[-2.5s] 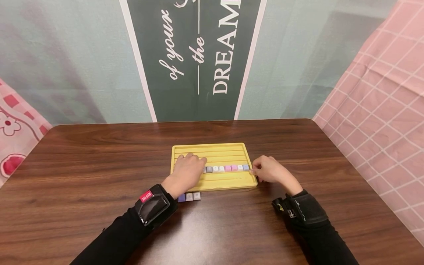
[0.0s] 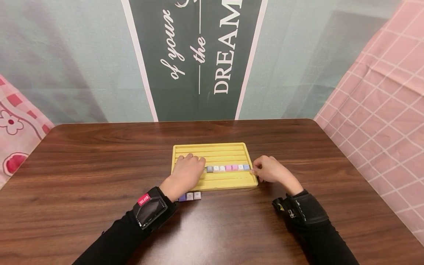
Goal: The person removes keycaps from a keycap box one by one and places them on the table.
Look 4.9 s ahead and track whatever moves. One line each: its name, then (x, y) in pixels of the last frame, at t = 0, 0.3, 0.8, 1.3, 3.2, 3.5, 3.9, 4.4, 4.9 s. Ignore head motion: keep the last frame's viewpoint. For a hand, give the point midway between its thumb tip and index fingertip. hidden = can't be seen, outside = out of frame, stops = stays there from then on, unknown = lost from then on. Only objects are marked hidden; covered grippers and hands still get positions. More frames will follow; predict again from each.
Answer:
white keycap: hidden hidden (210, 186) (210, 197) (208, 196) stops
left hand: (204, 170) (206, 173) (211, 186) (211, 197) (208, 196) (210, 196) (211, 196) (213, 192) (213, 182)

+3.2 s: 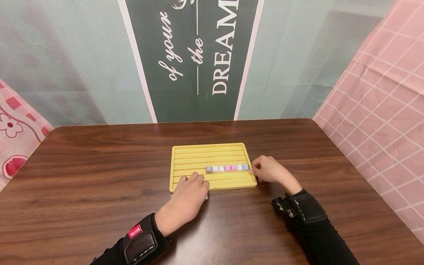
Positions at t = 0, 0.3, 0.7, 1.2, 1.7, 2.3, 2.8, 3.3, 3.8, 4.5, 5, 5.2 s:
left hand: (207, 196) (209, 197) (210, 196) (211, 193) (212, 183) (208, 179) (209, 175) (207, 170) stops

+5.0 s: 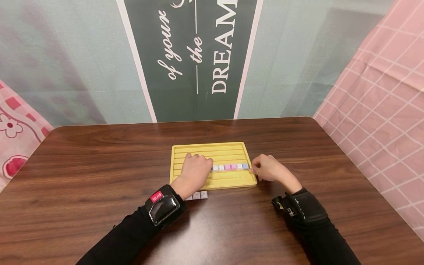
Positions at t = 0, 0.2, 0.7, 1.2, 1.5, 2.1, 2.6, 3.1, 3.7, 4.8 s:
gray keycap: hidden hidden hidden hidden hidden (210, 169) (211, 169) (211, 169) (211, 172) (216, 192)
left hand: (209, 170) (209, 170) (209, 170) (208, 170) (208, 170) (208, 170) (208, 169) (207, 170) (210, 174) (213, 193)

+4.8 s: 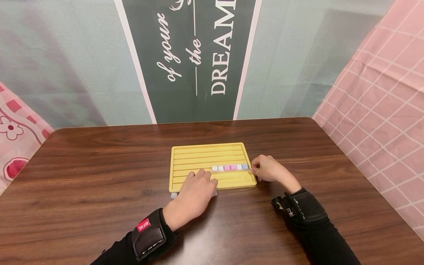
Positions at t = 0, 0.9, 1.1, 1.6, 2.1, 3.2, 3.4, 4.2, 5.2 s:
left hand: (213, 194) (214, 196) (215, 196) (215, 195) (216, 196) (187, 174) (180, 172) (172, 177) (175, 177)

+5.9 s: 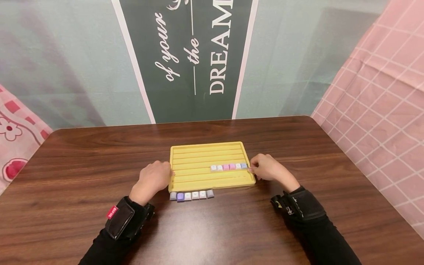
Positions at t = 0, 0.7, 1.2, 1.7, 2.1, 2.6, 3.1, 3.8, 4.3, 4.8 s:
right hand: (256, 173) (256, 173) (256, 173) (255, 169) (244, 165) (230, 169) (224, 171) (220, 171) stops

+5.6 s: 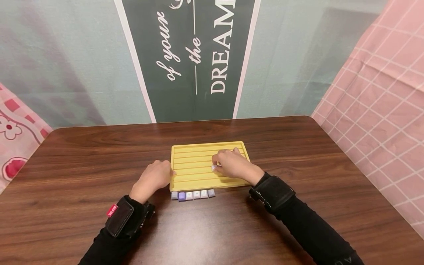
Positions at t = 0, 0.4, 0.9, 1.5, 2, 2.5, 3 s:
white keycap: (215, 168) (214, 168) (214, 166) (215, 166) (217, 172) (219, 180) (219, 188)
right hand: (218, 171) (218, 172) (217, 169) (219, 170) (222, 177) (223, 185) (223, 191)

